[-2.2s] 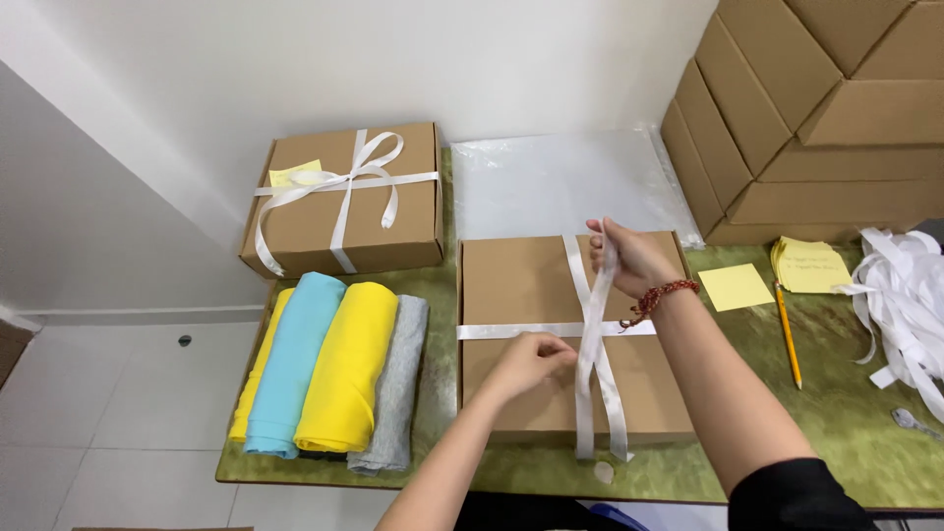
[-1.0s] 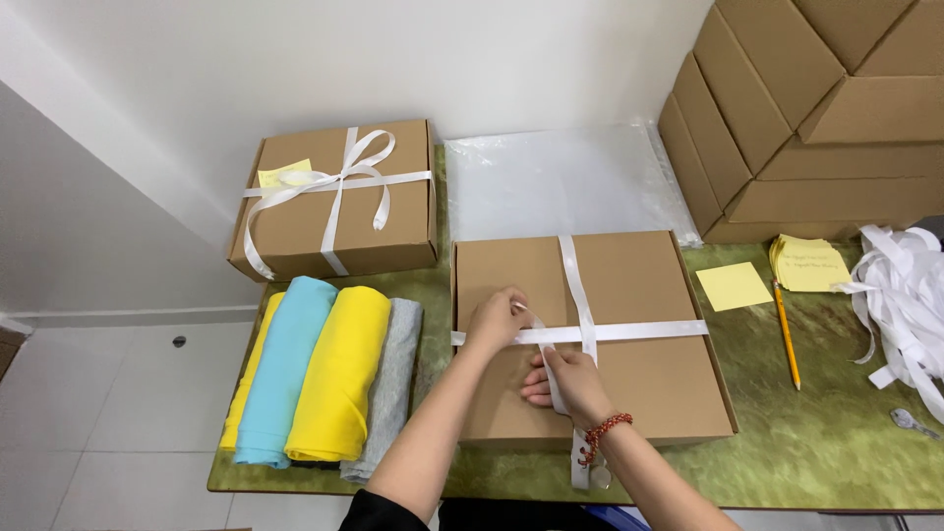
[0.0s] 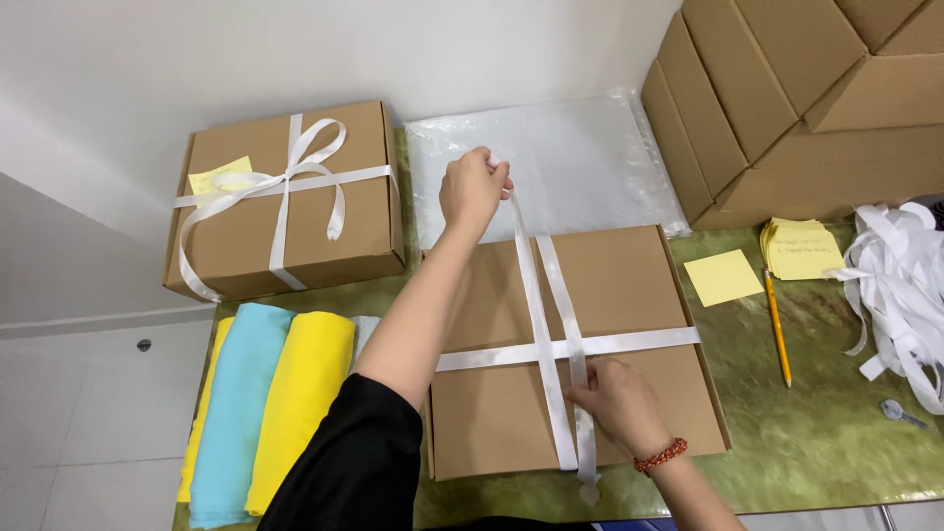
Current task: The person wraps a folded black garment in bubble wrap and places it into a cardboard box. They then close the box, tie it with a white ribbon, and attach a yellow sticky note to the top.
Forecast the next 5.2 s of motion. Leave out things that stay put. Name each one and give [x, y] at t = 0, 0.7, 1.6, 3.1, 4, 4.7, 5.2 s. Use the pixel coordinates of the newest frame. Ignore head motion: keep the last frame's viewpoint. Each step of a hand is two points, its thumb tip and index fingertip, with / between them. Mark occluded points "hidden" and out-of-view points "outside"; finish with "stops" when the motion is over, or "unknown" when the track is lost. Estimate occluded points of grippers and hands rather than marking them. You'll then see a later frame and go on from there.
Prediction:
white satin ribbon: [555, 348] [574, 359] [550, 338] [554, 350] [565, 345] [578, 392] [563, 359]
left hand: [492, 171]/[496, 181] [613, 418]/[607, 419] [547, 366]/[550, 346] [552, 350]/[548, 343] [571, 348]/[572, 348] [622, 428]/[621, 421] [520, 355]/[559, 317]
right hand: [568, 392]/[585, 404] [605, 316]/[604, 321] [559, 311]/[562, 303] [598, 384]/[600, 376] [573, 364]/[570, 371] [665, 420]/[654, 396] [585, 411]/[571, 402]

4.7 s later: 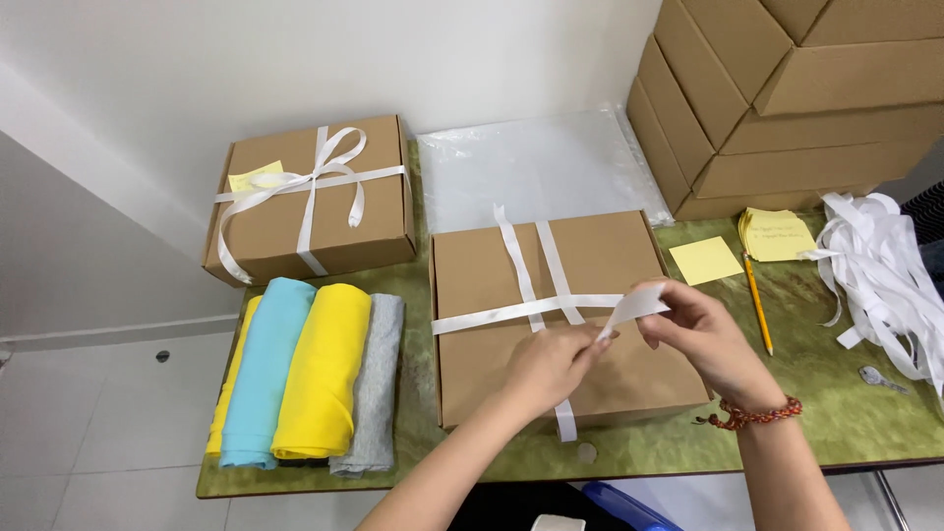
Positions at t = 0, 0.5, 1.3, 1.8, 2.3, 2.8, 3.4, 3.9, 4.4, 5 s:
white satin ribbon: [568, 313] [558, 305] [565, 300] [561, 307] [553, 286] [559, 300] [558, 299] [559, 301] [555, 303] [549, 299]
left hand: [606, 341]/[608, 345] [521, 304]/[554, 269] [587, 230]/[584, 241] [612, 246]/[606, 254] [531, 282]/[539, 273] [544, 318]/[541, 313] [538, 305]/[535, 304] [529, 299]/[525, 302] [524, 297]/[519, 301] [520, 296]/[516, 298]
right hand: [639, 321]/[630, 306] [578, 347]/[566, 345] [546, 368]/[540, 365] [567, 298]/[567, 302] [538, 259]/[534, 235] [571, 299]/[577, 293] [566, 280]/[574, 286] [590, 301]/[595, 302] [599, 328]/[601, 336] [574, 296]/[585, 308]

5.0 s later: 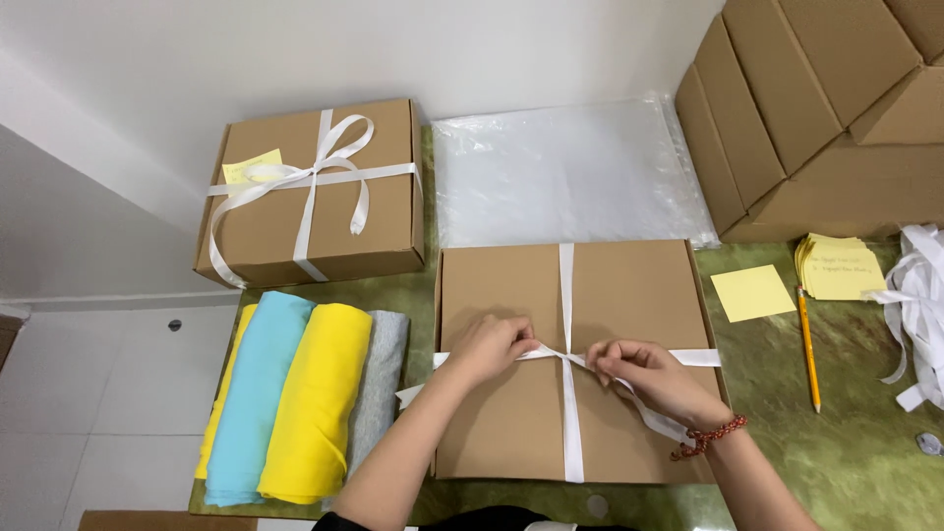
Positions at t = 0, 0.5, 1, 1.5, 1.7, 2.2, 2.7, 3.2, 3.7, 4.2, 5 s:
white satin ribbon: [566, 357] [570, 361] [574, 356] [575, 367] [573, 365] [572, 369] [571, 371] [571, 373] [577, 377] [574, 370] [572, 378]
left hand: [533, 345]/[528, 346] [531, 368]/[519, 373] [525, 298]/[525, 329] [575, 334]/[577, 345] [575, 345]/[584, 341] [572, 374]/[583, 355] [577, 350]/[574, 361] [574, 354]/[580, 353] [564, 374]/[579, 371] [558, 375]/[573, 370] [561, 382]/[564, 389]
right hand: [598, 361]/[609, 378] [590, 381]/[601, 394] [646, 339]/[644, 372] [596, 359]/[585, 353] [579, 367]/[566, 348] [580, 378]/[564, 353] [581, 383]/[591, 352] [573, 382]/[569, 394] [595, 362]/[590, 375] [610, 361]/[579, 366] [578, 374]/[565, 377]

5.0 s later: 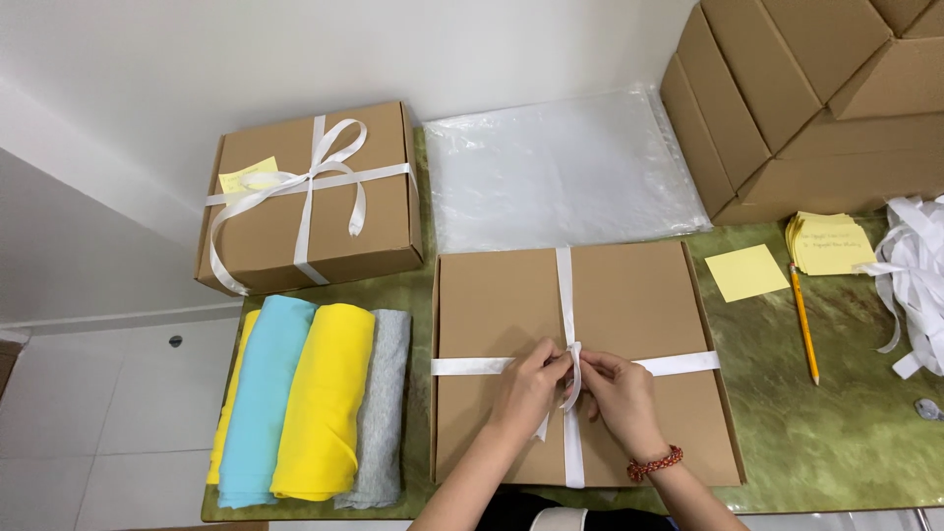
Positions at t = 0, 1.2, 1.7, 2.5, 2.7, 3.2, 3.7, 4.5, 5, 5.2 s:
left hand: [562, 369]/[565, 375] [508, 350]/[520, 326] [580, 376]/[575, 366] [578, 376]/[573, 368] [578, 371]/[575, 368] [576, 365]/[575, 364] [580, 369]/[577, 366] [583, 365]/[575, 367] [556, 385]/[535, 354] [551, 396]/[542, 389]
right hand: [578, 359]/[565, 363] [628, 366]/[627, 372] [612, 399]/[613, 403] [588, 353]/[580, 350] [594, 360]/[586, 355] [596, 374]/[600, 369] [589, 374]/[592, 368] [631, 442]/[636, 444] [650, 371]/[640, 365] [635, 352]/[620, 335]

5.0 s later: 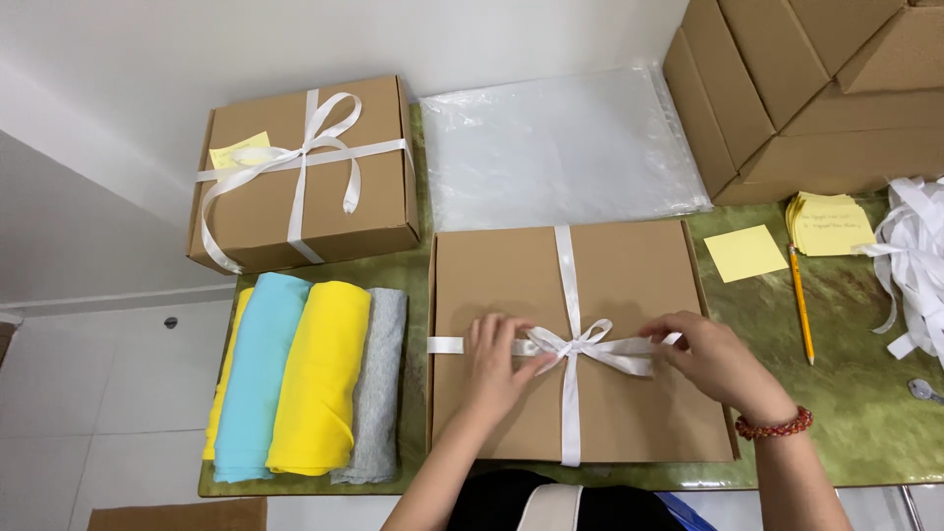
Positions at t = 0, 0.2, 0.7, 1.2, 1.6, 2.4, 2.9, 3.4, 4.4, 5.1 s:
left hand: [554, 360]/[533, 330] [549, 371]/[540, 365] [532, 350]/[537, 337] [511, 344]/[518, 327] [507, 327]/[497, 321] [558, 375]/[549, 376] [575, 360]/[563, 346] [572, 345]/[567, 347] [555, 321]/[567, 308] [560, 354]/[553, 345]
right hand: [649, 347]/[638, 341] [634, 328]/[619, 312] [610, 348]/[605, 331] [624, 352]/[622, 357] [621, 358]/[623, 346] [633, 346]/[633, 341] [605, 328]/[607, 331] [627, 401]/[644, 415] [574, 356]/[565, 343] [569, 351]/[574, 334]

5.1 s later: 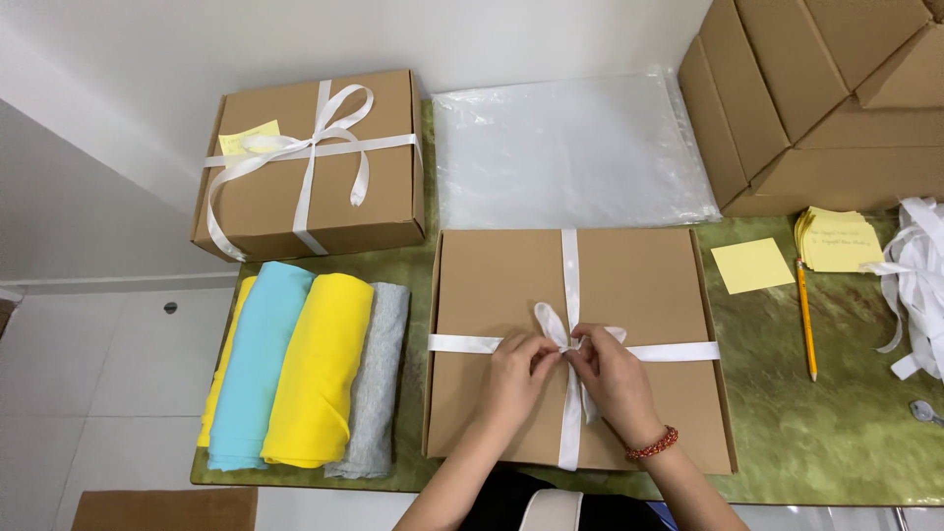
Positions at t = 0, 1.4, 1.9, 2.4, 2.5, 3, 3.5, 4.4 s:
left hand: [561, 356]/[554, 347] [574, 350]/[571, 342] [571, 344]/[576, 343] [576, 346]/[585, 347] [575, 349]/[585, 342] [538, 325]/[531, 313] [534, 326]/[514, 295] [608, 270]/[617, 269]
right hand: [570, 354]/[575, 337] [612, 344]/[604, 321] [605, 365]/[607, 359] [552, 392]/[561, 414] [572, 383]/[577, 407] [620, 357]/[612, 350] [657, 343]/[652, 340] [731, 263]/[783, 261]

